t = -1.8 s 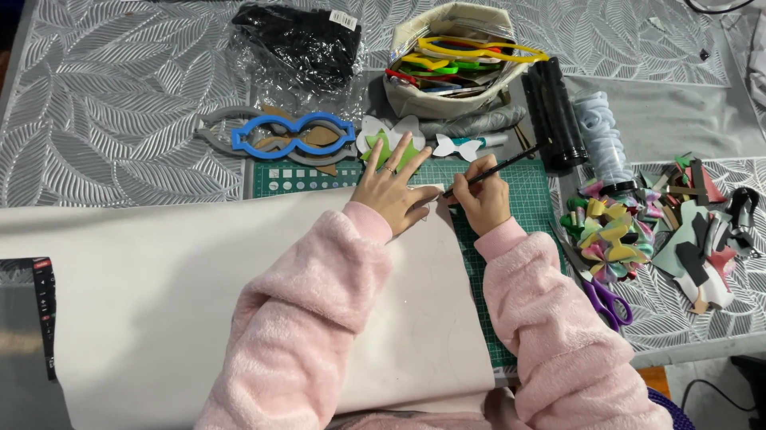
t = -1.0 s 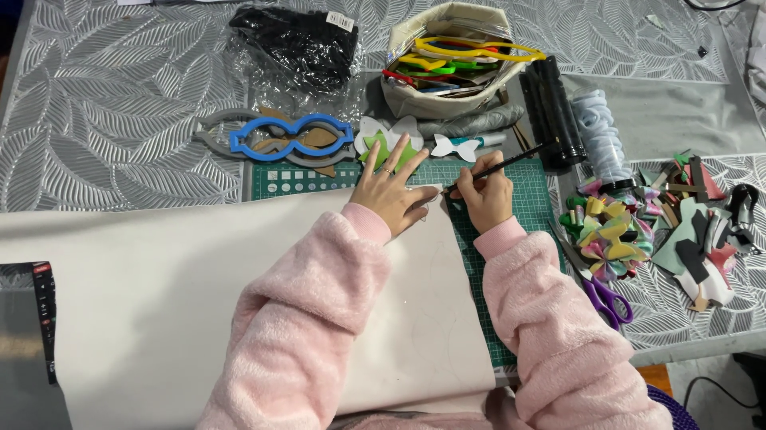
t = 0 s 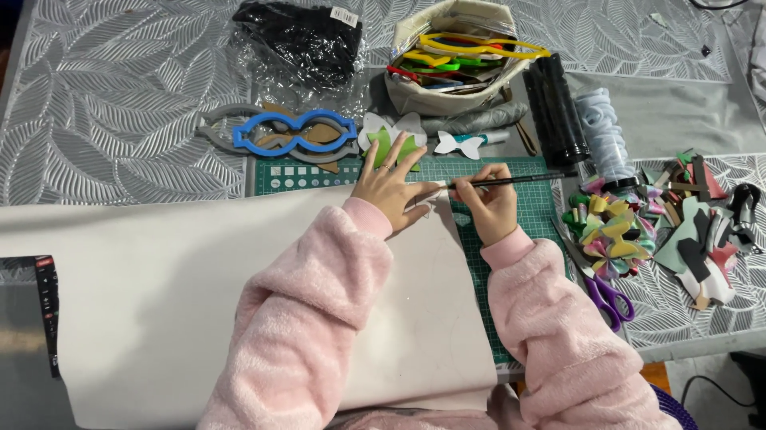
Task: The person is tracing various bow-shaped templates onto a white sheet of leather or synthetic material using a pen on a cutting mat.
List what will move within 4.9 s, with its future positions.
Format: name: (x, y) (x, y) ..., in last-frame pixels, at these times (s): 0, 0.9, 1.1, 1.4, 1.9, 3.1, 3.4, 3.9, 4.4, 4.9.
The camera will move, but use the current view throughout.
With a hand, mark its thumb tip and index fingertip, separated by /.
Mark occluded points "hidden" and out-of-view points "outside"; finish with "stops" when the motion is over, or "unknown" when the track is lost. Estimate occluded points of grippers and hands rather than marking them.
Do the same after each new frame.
black pencil: (505, 180) (486, 193) (486, 193) (487, 192) (485, 194) (476, 180) stops
white bow template: (425, 197) (421, 199) (421, 198) (422, 198) (421, 199) (413, 194) stops
left hand: (430, 211)/(436, 189) (432, 210)/(437, 190) (432, 211)/(437, 190) (430, 209)/(437, 189) (429, 211)/(437, 189) (416, 190)/(433, 183) (405, 183)/(418, 175) (407, 199)/(415, 190) stops
right hand: (465, 181)/(480, 175) (441, 192)/(456, 193) (441, 192)/(456, 193) (441, 193)/(457, 196) (437, 201)/(454, 200) (434, 189)/(442, 184) (432, 187)/(444, 182) (431, 186)/(443, 182) (429, 188)/(439, 184) (432, 195)/(444, 190)

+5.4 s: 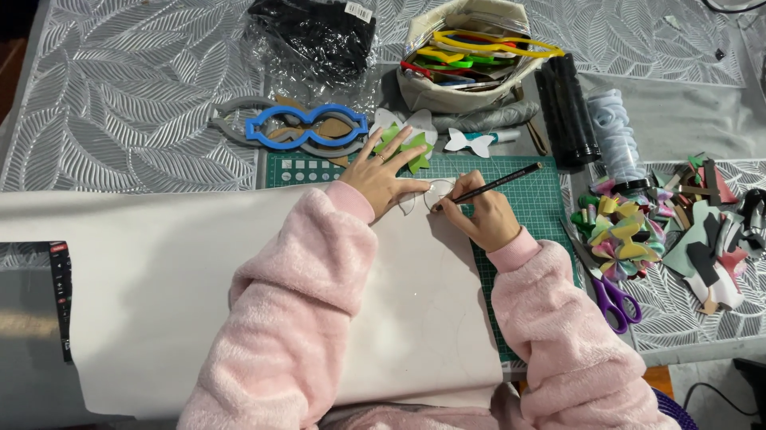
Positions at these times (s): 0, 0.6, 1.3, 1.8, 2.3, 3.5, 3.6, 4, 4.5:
black pencil: (487, 188) (491, 185) (492, 148) (481, 167) (474, 172) (465, 179) (464, 179) (459, 185) (460, 184)
left hand: (417, 197)/(430, 191) (419, 200)/(429, 191) (416, 199)/(428, 192) (415, 199)/(426, 191) (412, 206)/(427, 190) stops
right hand: (444, 204)/(458, 196) (448, 205)/(463, 199) (465, 161)/(472, 159) (441, 177)/(456, 173) (435, 179)/(449, 177) (426, 189)/(441, 185) (425, 191)/(440, 187) (419, 201)/(434, 196) (419, 203)/(433, 198)

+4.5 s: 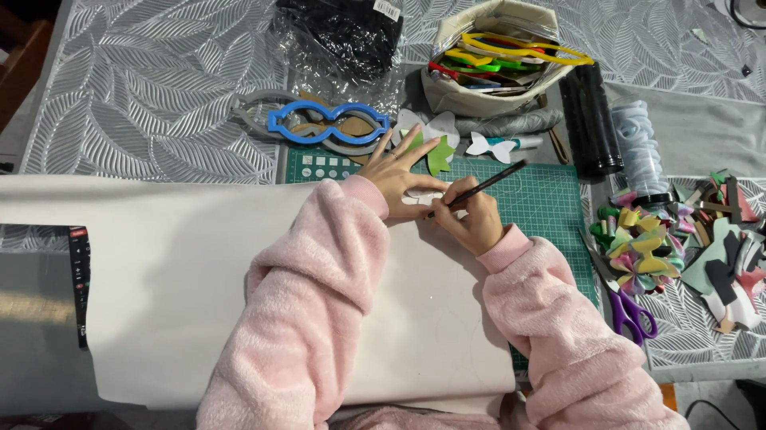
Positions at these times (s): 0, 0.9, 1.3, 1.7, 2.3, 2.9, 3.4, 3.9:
black pencil: (479, 188) (480, 193) (481, 191) (483, 187) (482, 187) (549, 150) (464, 141) (465, 153)
white bow template: (427, 198) (426, 198) (426, 198) (427, 197) (427, 197) (447, 198) (417, 195) (415, 194)
left hand: (429, 213)/(446, 192) (425, 197)/(437, 193) (428, 200)/(442, 192) (430, 206)/(443, 190) (429, 208)/(443, 191) (425, 203)/(442, 183) (459, 260)/(437, 209) (457, 267)/(430, 215)
right hand: (435, 205)/(450, 200) (435, 196)/(451, 192) (436, 197)/(451, 195) (438, 197)/(451, 197) (440, 202)/(453, 201) (504, 142)/(518, 140) (424, 175)/(437, 165) (426, 180)/(439, 172)

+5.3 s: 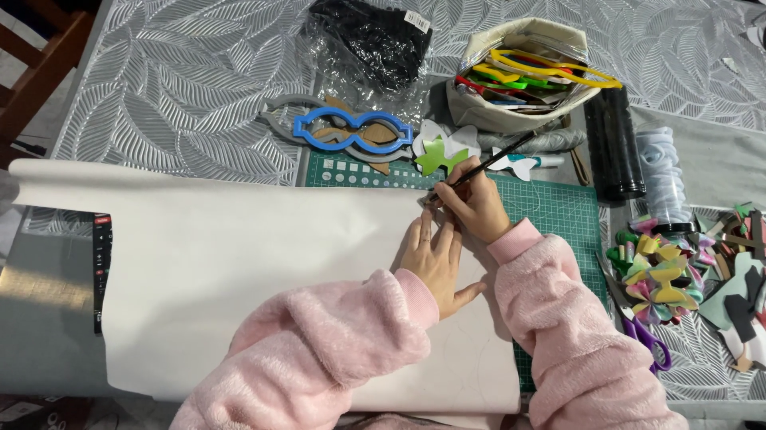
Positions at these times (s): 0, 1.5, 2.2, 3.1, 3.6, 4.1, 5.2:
black pencil: (488, 162) (575, 198) (579, 370) (559, 365) (559, 359) (561, 357) (571, 225)
white bow template: (434, 201) (466, 225) (474, 275) (343, 169) (316, 237) stops
stack of blue, gray and brown bow templates: (351, 131) (351, 131) (351, 131) (351, 131) (353, 130) (310, 107) (278, 202)
left hand: (481, 287)/(450, 224) (449, 220)/(427, 183) (439, 221)/(428, 186) (330, 101)/(313, 81) (339, 157)/(349, 100) (296, 129)/(293, 83) outside/(387, 377)
right hand: (439, 190)/(454, 181) (537, 173)/(547, 161) (562, 319)/(548, 303) (544, 317)/(531, 305) (544, 312)/(533, 300) (545, 309)/(534, 297) (574, 264)/(591, 250)

